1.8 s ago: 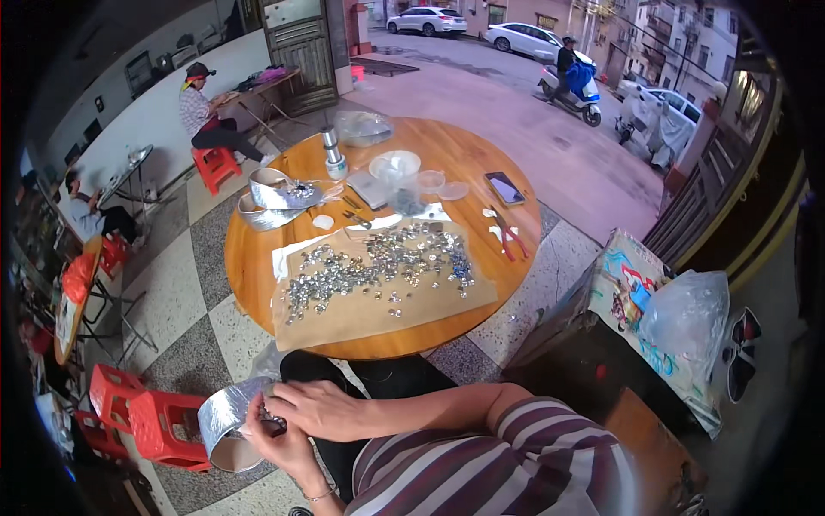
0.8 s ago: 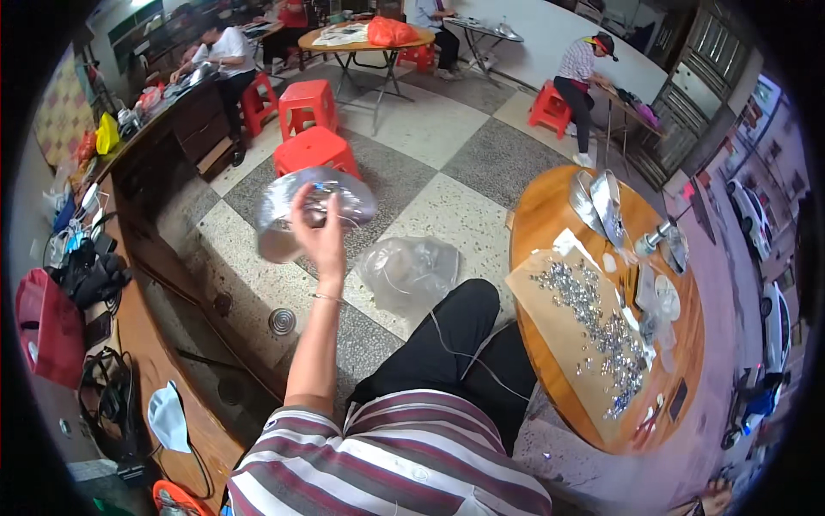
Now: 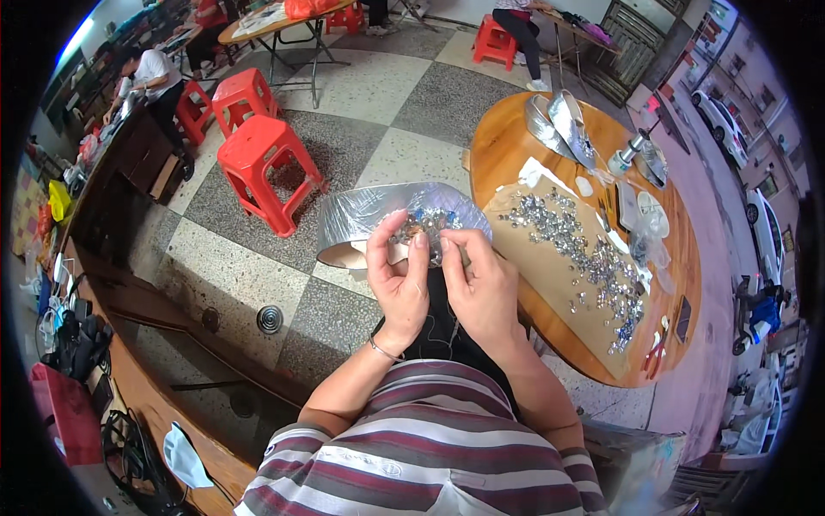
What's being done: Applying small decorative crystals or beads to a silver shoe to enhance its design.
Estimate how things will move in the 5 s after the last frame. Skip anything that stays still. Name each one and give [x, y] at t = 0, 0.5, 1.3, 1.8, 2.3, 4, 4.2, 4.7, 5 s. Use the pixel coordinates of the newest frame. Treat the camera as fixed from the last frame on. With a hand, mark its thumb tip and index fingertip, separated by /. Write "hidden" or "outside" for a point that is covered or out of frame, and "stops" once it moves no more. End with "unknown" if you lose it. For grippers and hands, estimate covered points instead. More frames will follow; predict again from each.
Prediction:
silver beaded shoe upper: [406, 219] [422, 220] [464, 229] [471, 249] [330, 218] [504, 264] [568, 295] [583, 269] [584, 264]
needle with white thread: [445, 338] [460, 341] [448, 338] [467, 335] [468, 274] hidden hidden hidden hidden
left hand: [419, 240]/[398, 213] [440, 249]/[424, 225] [451, 237]/[442, 211] [473, 251]/[467, 222] [333, 223]/[315, 186] [495, 274]/[496, 225] [562, 301]/[566, 260] [727, 378]/[743, 341] unknown
right hand: [448, 245]/[450, 237] [461, 248]/[468, 244] [529, 237]/[527, 219] [509, 240]/[483, 231] [674, 333]/[679, 322] [611, 320]/[616, 305] [578, 283]/[580, 268] [592, 280]/[599, 269] [594, 274]/[598, 264]

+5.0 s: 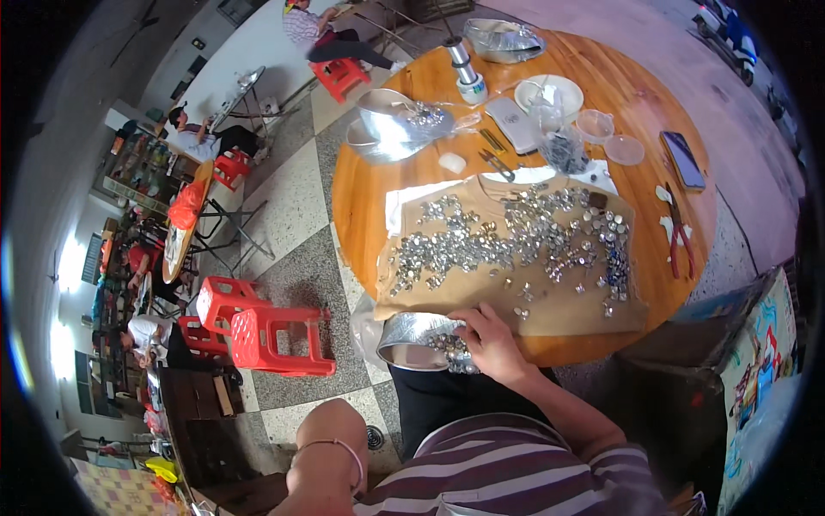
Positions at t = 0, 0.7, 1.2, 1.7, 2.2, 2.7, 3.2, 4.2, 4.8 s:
silver beaded shoe upper: [428, 343] [427, 335] [415, 325] [406, 355] [334, 438] [294, 489] [277, 479] [288, 477] [291, 477]
silver beaded shoe upper: [402, 120] [394, 120] [383, 134] stops
right hand: [457, 332]/[450, 319] [453, 324]/[446, 309] [449, 316]/[443, 303] [440, 347]/[433, 333] [318, 432]/[314, 417] [283, 470]/[269, 455] [321, 444]/[319, 444] [312, 479]/[304, 468] [316, 478]/[307, 467]

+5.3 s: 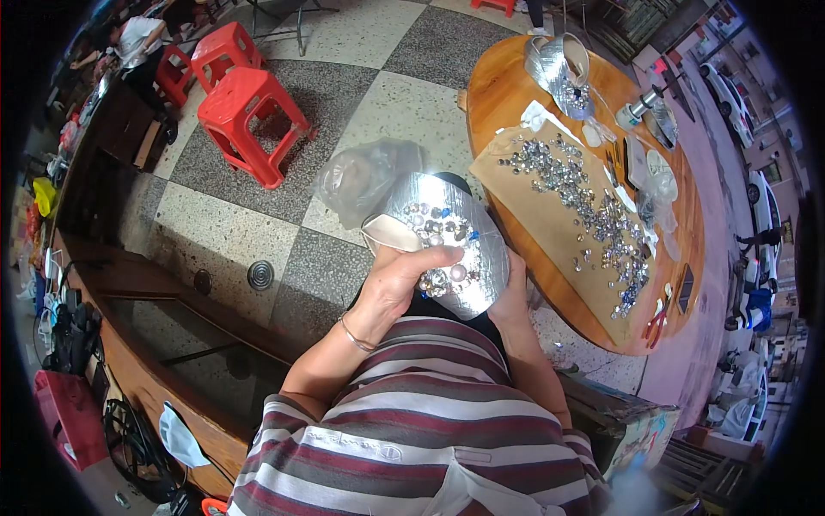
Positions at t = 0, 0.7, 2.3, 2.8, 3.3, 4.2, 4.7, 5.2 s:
silver beaded shoe upper: [438, 243] [450, 244] [449, 221] [272, 183] [288, 169] [437, 164] [420, 164] [409, 167]
needle with white thread: hidden hidden [527, 244] [463, 272] [449, 279] [481, 231] [488, 210] [465, 197]
left hand: [455, 256]/[448, 218] [464, 256]/[460, 223] [462, 227]/[448, 200] [282, 173]/[275, 165] [271, 154]/[274, 149] [450, 167]/[431, 150] [440, 166]/[432, 156] [436, 172]/[425, 157]
right hand: [465, 267]/[466, 245] [464, 271]/[475, 239] [604, 250]/[611, 242] unknown

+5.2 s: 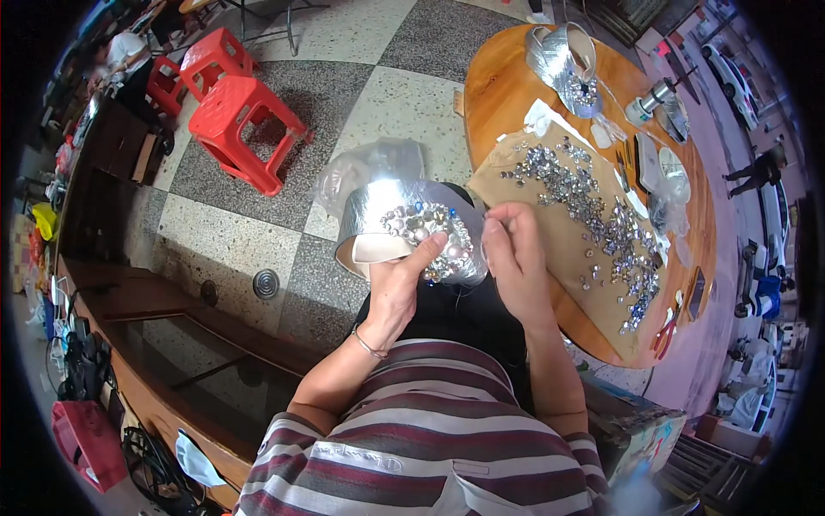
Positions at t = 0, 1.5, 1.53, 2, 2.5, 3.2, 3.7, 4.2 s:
silver beaded shoe upper: [412, 232] [403, 244] [402, 244] [405, 244] [430, 243] [443, 249] [449, 254] [452, 255]
needle with white thread: [480, 268] [460, 261] [459, 261] [467, 247] [474, 266] [489, 264] [494, 269] [496, 271]
left hand: [445, 238]/[431, 216] [449, 267]/[436, 240] [449, 267]/[436, 240] [450, 266]/[436, 237] [467, 264]/[452, 244] [478, 262]/[463, 242] stops
right hand: [488, 225]/[487, 218] [468, 261]/[468, 250] [467, 260]/[468, 249] [482, 261]/[479, 242] [485, 275]/[485, 261] [492, 274]/[502, 268] [499, 276]/[505, 270] [499, 281]/[507, 276]

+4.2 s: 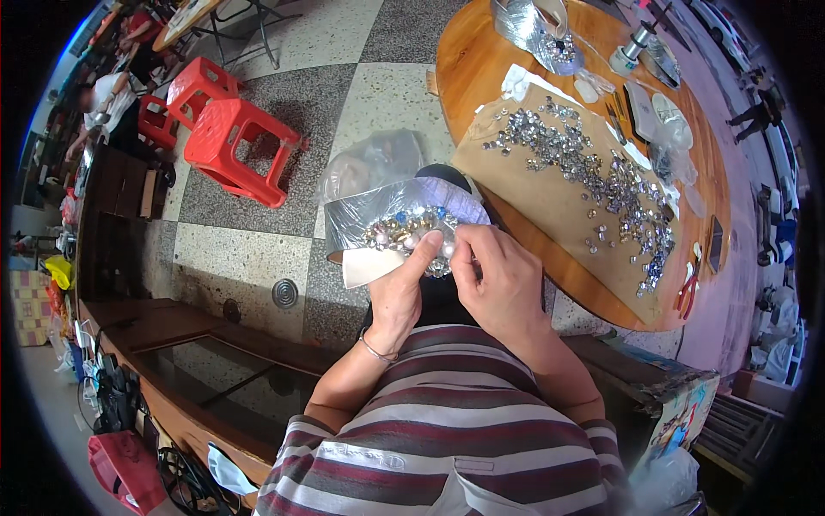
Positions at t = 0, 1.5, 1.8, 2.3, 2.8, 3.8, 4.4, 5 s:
silver beaded shoe upper: [406, 228] [416, 261] [420, 270] [308, 263] [185, 276] [276, 283] [323, 304] [354, 301]
needle with white thread: [454, 237] [422, 346] [432, 352] [512, 217] [449, 233] [404, 354] [439, 376] [425, 359]
left hand: [435, 236]/[413, 214] [427, 281]/[416, 234] [431, 309]/[416, 248] [321, 281]/[314, 227] [191, 287]/[188, 247] [319, 300]/[303, 263] [337, 321]/[328, 274] [365, 321]/[361, 259]
right hand: [461, 248]/[466, 241] [476, 248]/[448, 219] [498, 239]/[474, 216] [722, 267]/[722, 250] [759, 359]/[759, 365] [489, 327]/[487, 304] [413, 315]/[401, 277] [430, 266]/[433, 284]

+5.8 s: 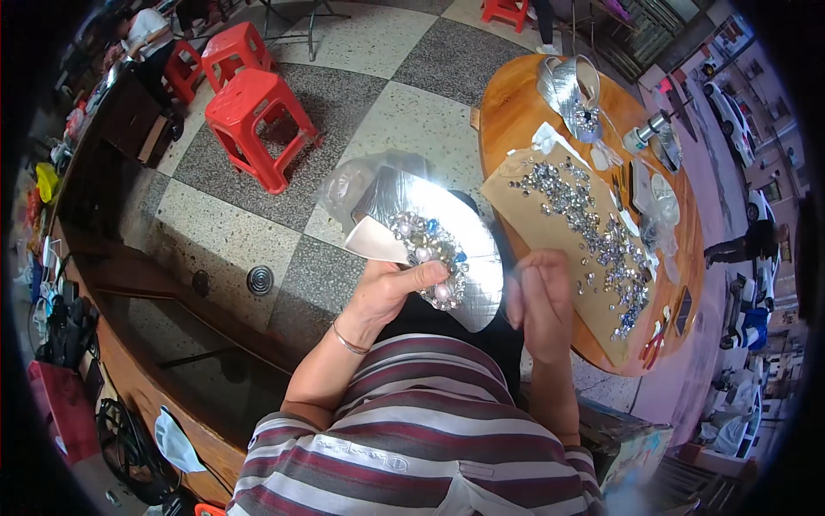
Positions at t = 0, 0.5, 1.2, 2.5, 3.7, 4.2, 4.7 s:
silver beaded shoe upper: [431, 248] [424, 256] [413, 265] [407, 278] [401, 264] [340, 249] [315, 201]
needle with white thread: [508, 276] [487, 302] [462, 300] [480, 333] [439, 289] [473, 263] hidden
left hand: [442, 267]/[440, 227] [434, 284]/[441, 240] [412, 289]/[428, 238] [404, 305]/[417, 247] [436, 289]/[432, 245] [378, 271]/[363, 237] [352, 225]/[340, 214]
right hand: [529, 274]/[519, 263] [499, 310]/[501, 303] [478, 307]/[474, 305] [454, 313]/[442, 303] [458, 293]/[454, 281] [724, 278]/[726, 273] unknown

